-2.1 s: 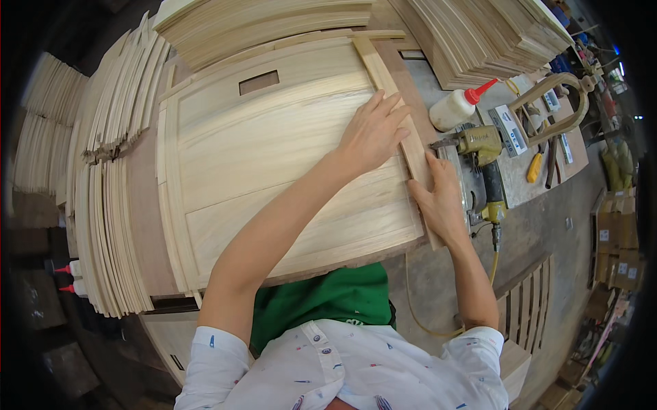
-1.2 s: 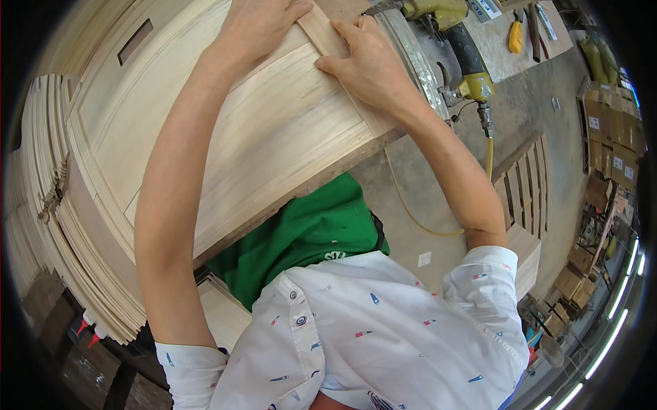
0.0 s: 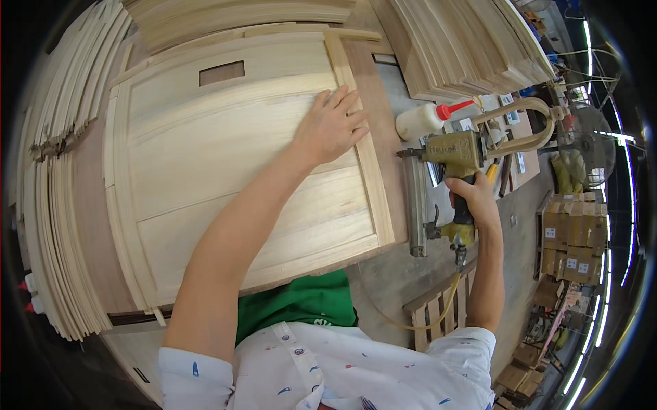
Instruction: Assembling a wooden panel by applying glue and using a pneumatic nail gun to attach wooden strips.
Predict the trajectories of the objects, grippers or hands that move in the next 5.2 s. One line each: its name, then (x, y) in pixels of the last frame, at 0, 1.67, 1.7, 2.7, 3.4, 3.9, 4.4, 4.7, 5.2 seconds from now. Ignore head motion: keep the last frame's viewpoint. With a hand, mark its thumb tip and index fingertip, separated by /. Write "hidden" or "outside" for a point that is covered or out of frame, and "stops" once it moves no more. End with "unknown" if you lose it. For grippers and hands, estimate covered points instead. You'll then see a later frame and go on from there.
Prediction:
narrow wooden strip: (363, 138) (358, 148) (358, 153) (363, 139) stops
pneumatic nail gun: (456, 164) (471, 179) (466, 188) (433, 250) (432, 248) (444, 248) (404, 62) (376, 42) (381, 68)
left hand: (365, 130)/(365, 113) (360, 139)/(368, 128) (360, 152)/(370, 142) (368, 237)/(371, 227) (370, 239)/(373, 227) (369, 245)/(373, 231) (366, 251)/(374, 233) stops
right hand: (451, 179)/(454, 179) (462, 186)/(467, 190) (461, 200)/(465, 203) (432, 269)/(438, 263) (428, 271)/(434, 266) (440, 269)/(443, 265) (403, 78)/(408, 88) (374, 41)/(377, 48) (384, 75)/(389, 82)

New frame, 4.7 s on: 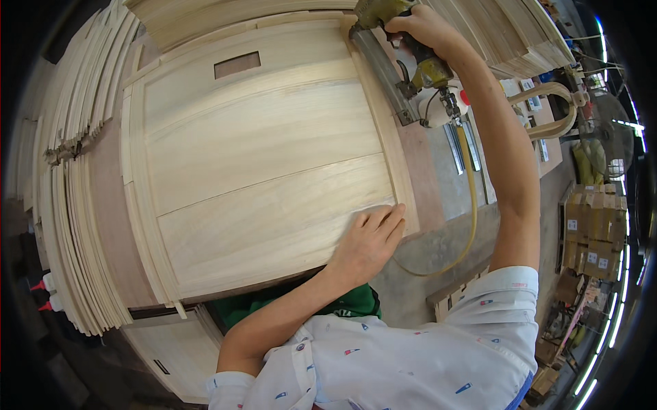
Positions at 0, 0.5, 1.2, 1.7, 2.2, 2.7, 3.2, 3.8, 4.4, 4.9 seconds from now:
pneumatic nail gun: (390, 26) (398, 52) (424, 87) (439, 132) (452, 170) (479, 185) (481, 197) (456, 207) (461, 204) (478, 147)
left hand: (391, 241)/(399, 222) (391, 238)/(399, 220) (391, 235)/(399, 219) (390, 235)/(400, 218) (390, 235)/(398, 219) (351, 248)/(361, 232) (299, 265)/(303, 248) (301, 264)/(303, 247) (294, 265)/(296, 249) (226, 282)/(221, 266)
right hand: (388, 25)/(392, 32) (402, 58)/(407, 65) (424, 103)/(431, 106) (439, 152)/(443, 155) (449, 198)/(456, 200) (473, 204)/(477, 201) (475, 218)/(476, 214) (454, 233)/(462, 241) (458, 228)/(468, 225) (478, 156)/(475, 156)

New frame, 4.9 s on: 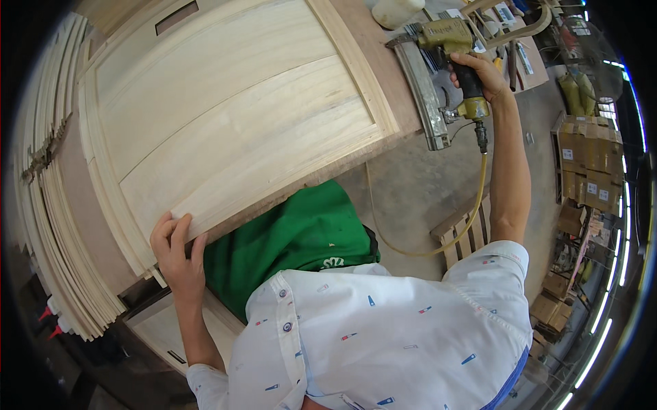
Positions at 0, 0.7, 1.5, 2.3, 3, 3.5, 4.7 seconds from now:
framed wooden panel with slot: (236, 111) (205, 94) (182, 126) (197, 369) (197, 344) (200, 336) (156, 307)
narrow wooden strip: (345, 46) (338, 25) (323, 15) (142, 334) (153, 309) (156, 297) hidden
left hand: (199, 236)/(189, 218) (203, 236)/(186, 221) (138, 218)/(125, 205) (276, 382)/(279, 381) (266, 366)/(274, 370) (252, 362)/(254, 370) (218, 171)/(215, 162)
right hand: (452, 54)/(449, 59) (393, 95)/(396, 76) (386, 81)/(384, 74) (176, 306)/(161, 296) (190, 279)/(177, 268) (211, 283)/(206, 277) unknown

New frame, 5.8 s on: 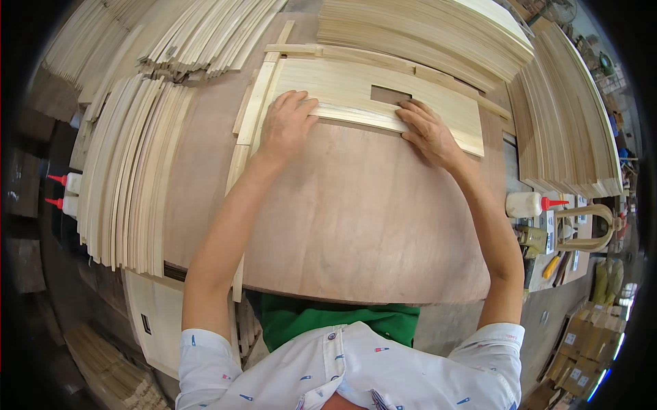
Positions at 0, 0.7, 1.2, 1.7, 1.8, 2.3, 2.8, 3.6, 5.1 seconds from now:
plain wooden board: (441, 8) (441, 8) outside (427, 1) (419, 24) (379, 171) (377, 171) (365, 164) (365, 164)
plain wooden board: hidden hidden outside (424, 0) (416, 22) (377, 170) (376, 168) (364, 247) (362, 241)
left hand: (313, 119)/(313, 102) (305, 58)/(292, 35) outside outside outside (266, 183)/(250, 154) (265, 185)/(248, 158) (260, 265)/(250, 239) (300, 293)/(298, 253)
right hand: (407, 136)/(403, 112) (503, 99)/(512, 97) (526, 46)/(523, 47) (537, 49)/(534, 50) (545, 66)/(539, 64) (489, 210)/(485, 205) (487, 212)/(487, 206) (480, 271)/(482, 265) (481, 225)/(485, 213)

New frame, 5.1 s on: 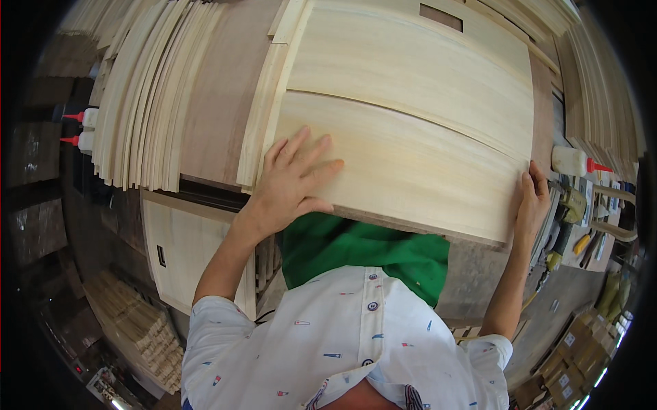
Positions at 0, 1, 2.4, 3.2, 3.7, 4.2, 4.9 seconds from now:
white glue bottle with red nozzle: (571, 161) (571, 161) (526, 98) (368, 70) (397, 69) (363, 90) (337, 110)
plain wooden board: (416, 72) (452, 90) (298, 65) stops
plain wooden board: (406, 164) (388, 158) stops
left hand: (332, 211)/(336, 164) (384, 224)/(399, 173) outside (360, 100)/(320, 71) (405, 119)/(359, 82) (397, 209)/(402, 171) (399, 210)/(402, 175)
right hand: (528, 174)/(531, 164) (536, 123)/(540, 114) (527, 117)/(539, 84) (413, 91)/(400, 49) (441, 83)/(408, 56) (364, 100)/(364, 65) (329, 132)/(335, 88)

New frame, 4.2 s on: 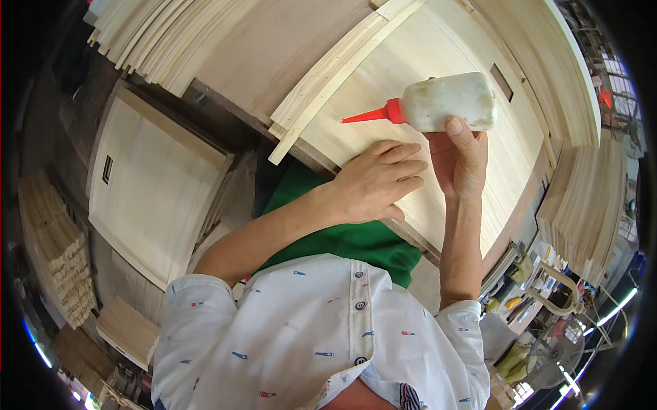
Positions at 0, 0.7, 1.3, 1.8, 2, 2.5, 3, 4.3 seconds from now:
white glue bottle with red nozzle: (443, 104) (409, 105) (406, 112) (420, 93) (436, 79) (465, 44) (491, 21) (528, 46)
left hand: (398, 212)/(421, 182) (397, 214)/(415, 185) (396, 211)/(417, 184) (398, 215)/(420, 186) (396, 217)/(417, 187) (395, 220)/(416, 189) (391, 225)/(416, 193) (383, 225)/(406, 194)
right hand: (454, 115)/(450, 85) (408, 121)/(415, 86) (397, 132)/(411, 93) (412, 111)/(425, 75) (431, 93)/(440, 65) (465, 47)/(467, 32) (488, 18)/(492, 10) (524, 39)/(534, 39)

